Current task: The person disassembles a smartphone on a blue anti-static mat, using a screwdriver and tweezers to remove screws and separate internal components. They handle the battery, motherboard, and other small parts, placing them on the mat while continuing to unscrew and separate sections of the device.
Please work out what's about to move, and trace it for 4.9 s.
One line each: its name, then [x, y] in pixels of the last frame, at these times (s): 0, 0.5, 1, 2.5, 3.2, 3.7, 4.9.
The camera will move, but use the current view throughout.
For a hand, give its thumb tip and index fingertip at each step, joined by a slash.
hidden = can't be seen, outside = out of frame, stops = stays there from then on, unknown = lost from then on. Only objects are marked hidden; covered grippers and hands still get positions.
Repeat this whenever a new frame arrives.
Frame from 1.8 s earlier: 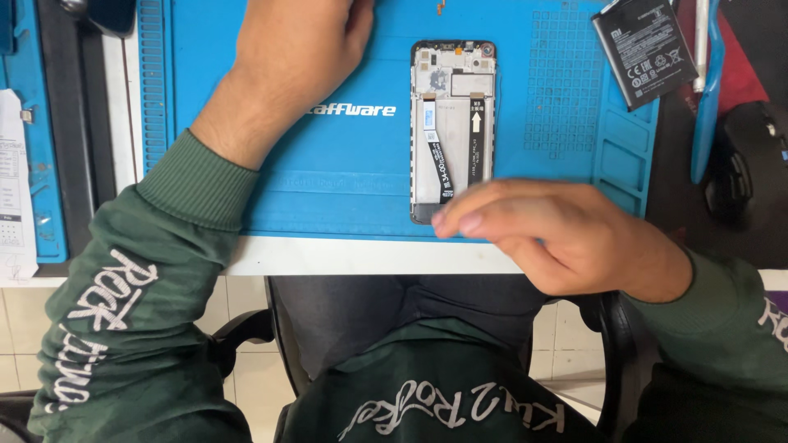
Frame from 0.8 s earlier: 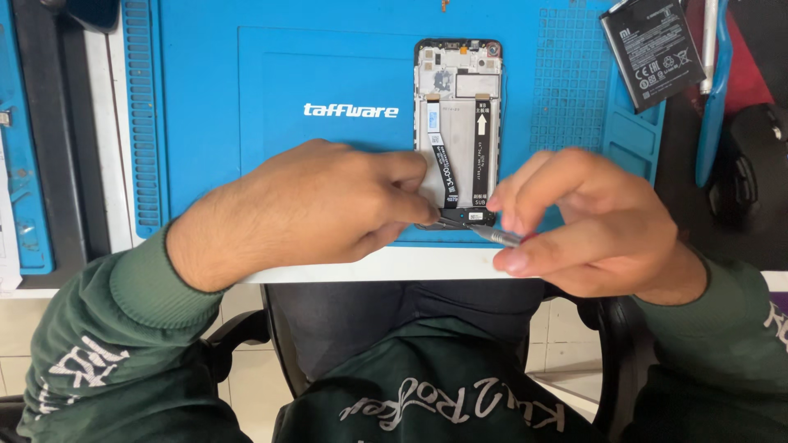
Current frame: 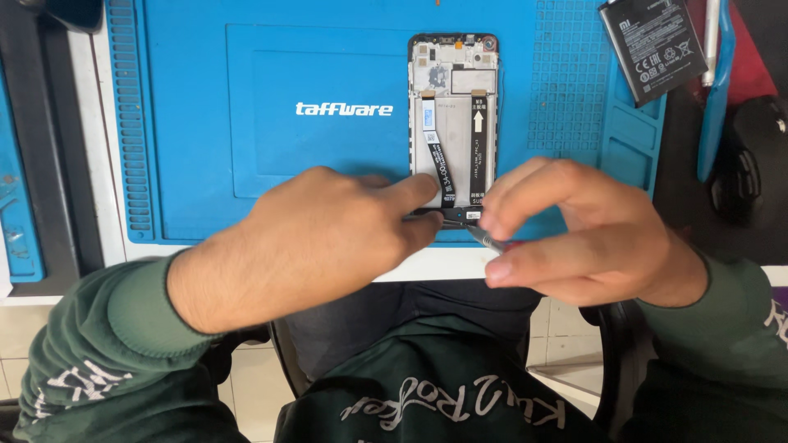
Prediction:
red-capped silver screwdriver: [490, 240] [462, 233] [491, 239] [512, 186] [583, 77] [525, 121] [407, 237]
metal tweezers: [451, 223] [452, 225] [454, 227] [447, 235] hidden hidden [319, 211]
left hand: [388, 241]/[418, 224] [398, 257]/[412, 235] [408, 277]/[409, 266] [419, 280]/[433, 241] [356, 16]/[365, 5] unknown
right hand: [494, 276]/[493, 261] [489, 258]/[484, 248] [484, 251]/[492, 239] [489, 202]/[524, 146] [568, 95]/outside [493, 150]/[586, 42] [441, 233]/[420, 239]

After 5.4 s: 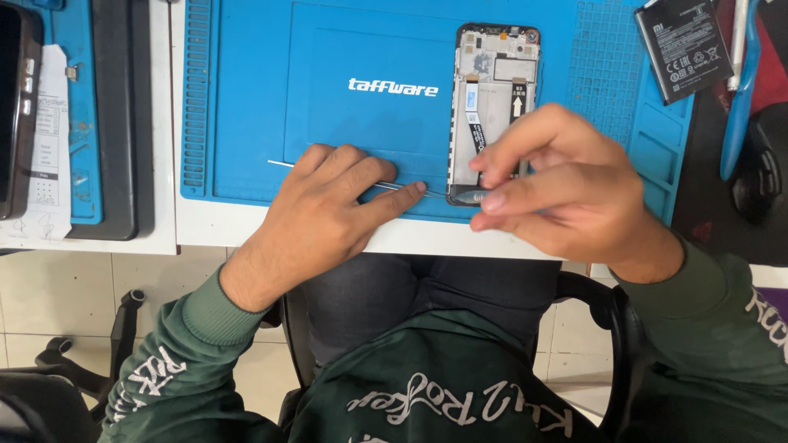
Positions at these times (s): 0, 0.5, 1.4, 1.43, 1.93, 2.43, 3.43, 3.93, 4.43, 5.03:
red-capped silver screwdriver: [485, 196] [476, 191] [489, 186] [489, 186] [514, 157] [505, 157] hidden hidden [502, 166] [499, 174]
metal tweezers: [357, 178] [363, 183] [368, 199] [368, 199] [369, 200] [359, 191] [355, 73] outside [367, 182] [370, 180]
right hand: [485, 208]/[485, 195] [489, 207]/[486, 193] [472, 206]/[485, 171] [473, 200]/[488, 165] [512, 172]/[528, 122] [505, 165]/[519, 115] [484, 185]/[475, 183] [483, 186]/[490, 164] [495, 176]/[499, 152] [491, 179]/[495, 159]

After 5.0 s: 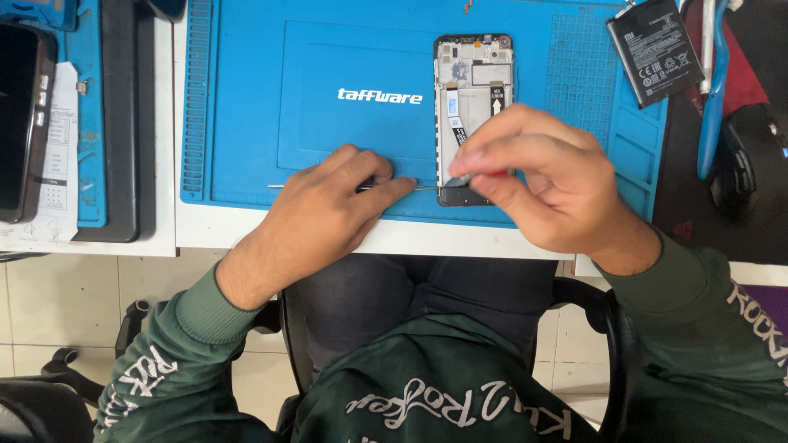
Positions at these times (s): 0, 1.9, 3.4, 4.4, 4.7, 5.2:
red-capped silver screwdriver: [473, 174] [598, 97] stops
metal tweezers: [359, 187] hidden [284, 70] stops
black speaker cover module: [468, 197] [468, 197] [478, 192] [467, 187] [454, 188] [474, 164]
right hand: [469, 181]/[469, 161] [508, 177]/[516, 149] [487, 211]/[501, 185] [480, 201]/[495, 167] [487, 192]/[477, 173] [499, 174]/[498, 143]

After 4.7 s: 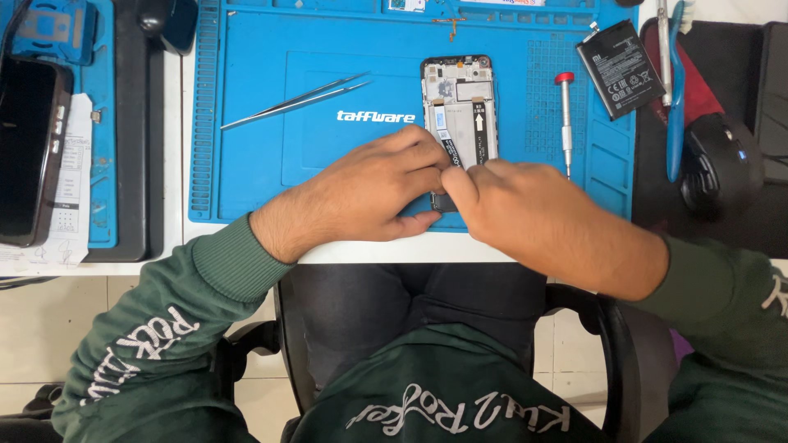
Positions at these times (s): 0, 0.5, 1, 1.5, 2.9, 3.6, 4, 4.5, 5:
black speaker cover module: [446, 202] [463, 177] [442, 177] [447, 103] [510, 262] [422, 223] [417, 227] [436, 232] [442, 248]
blue toothbrush: [677, 90] [677, 90] [677, 90] [685, 69] [590, 149] [568, 203] [504, 230] [471, 279] [495, 273]
left hand: [433, 221]/[443, 187] [448, 192]/[439, 180] [441, 196]/[451, 160] [438, 145]/[426, 103] [493, 316]/[527, 204] [384, 281]/[459, 165] [379, 288]/[446, 165] [396, 295]/[460, 180] [409, 310]/[461, 197]
right hand: [476, 205]/[466, 187] [486, 186]/[483, 157] [471, 170]/[478, 135] [677, 67]/[706, 37] [530, 218]/[564, 150] [558, 221]/[562, 177] [540, 241]/[527, 215] [521, 274]/[510, 245] [543, 283]/[527, 251]

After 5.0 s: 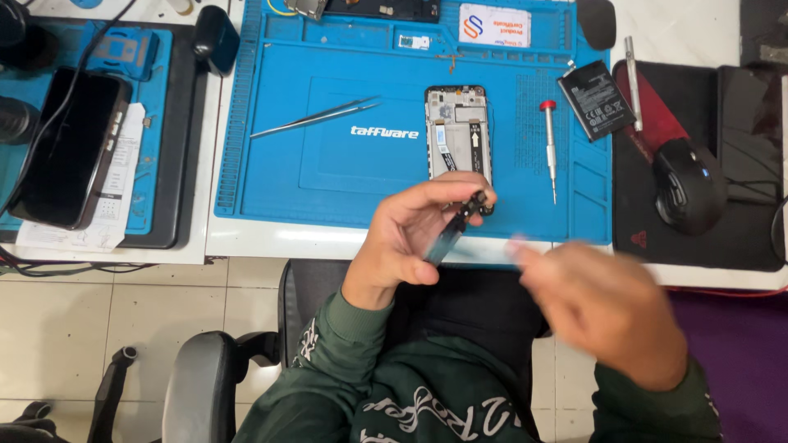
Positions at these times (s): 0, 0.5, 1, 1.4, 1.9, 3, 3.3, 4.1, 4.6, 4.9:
metal tweezers: [316, 117] [316, 117] [316, 117] [316, 117] [316, 117] [316, 117] [316, 117] [316, 117] [323, 134] [325, 131]
black speaker cover module: [456, 228] [437, 232] [453, 224] [478, 231] [470, 238] [352, 153] stops
blue toothbrush: [499, 252] [516, 216] [588, 171] [559, 228] [578, 188] [466, 189] [463, 192] [533, 155] [558, 161] [573, 165]
left hand: [429, 275]/[469, 192] [404, 270]/[466, 176] [464, 270]/[461, 176] [480, 270]/[480, 179] [469, 273]/[469, 186] [432, 214]/[439, 201] [430, 215]/[437, 202] [339, 158]/[340, 136] [302, 146]/[310, 131] [306, 142]/[322, 116]
right hand: [538, 266]/[524, 232] [540, 250]/[529, 217] [595, 212]/[592, 184] [584, 242]/[557, 223] [596, 205]/[592, 180] [494, 208]/[492, 201] [502, 204]/[491, 196] [539, 172]/[531, 160] [539, 146]/[536, 127] [472, 155]/[487, 146]

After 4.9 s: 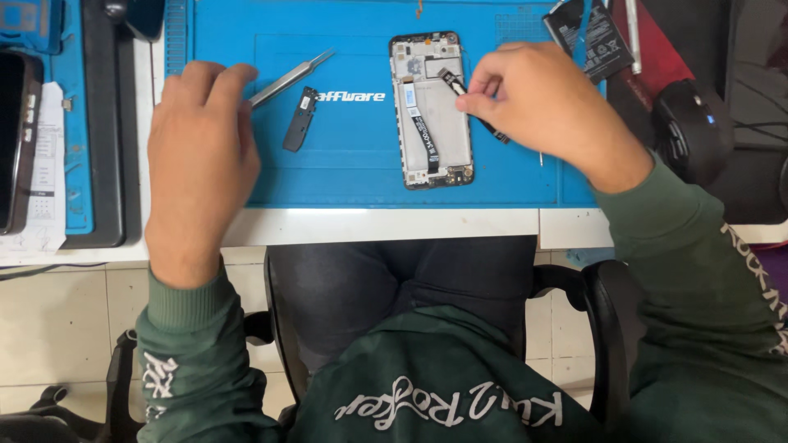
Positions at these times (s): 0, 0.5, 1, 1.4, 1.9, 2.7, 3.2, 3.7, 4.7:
red-capped silver screwdriver: [540, 158] [540, 158] [540, 158] [540, 158] [542, 29] [476, 86] [477, 159] [471, 151] [463, 137]
metal tweezers: [271, 89] [281, 93] [281, 93] [281, 93] [281, 93] [281, 93] [281, 93] [281, 93] [298, 83]
black flex cable with white arrow: [473, 106] [499, 74] [500, 49] stops
left hand: [245, 108]/[258, 73] outside outside/[451, 432] [422, 199]/[428, 173] [419, 190]/[422, 173] [415, 198]/[416, 163] [413, 197]/[414, 161] [410, 197]/[412, 161] [292, 106]/[285, 66]
right hand: [460, 102]/[479, 88] [492, 56]/[498, 53] [579, 28]/[601, 30] [571, 45]/[595, 41] [541, 72]/[538, 58] [474, 167]/[496, 83] [476, 205]/[474, 166] [472, 205]/[474, 158] [473, 184]/[472, 154]

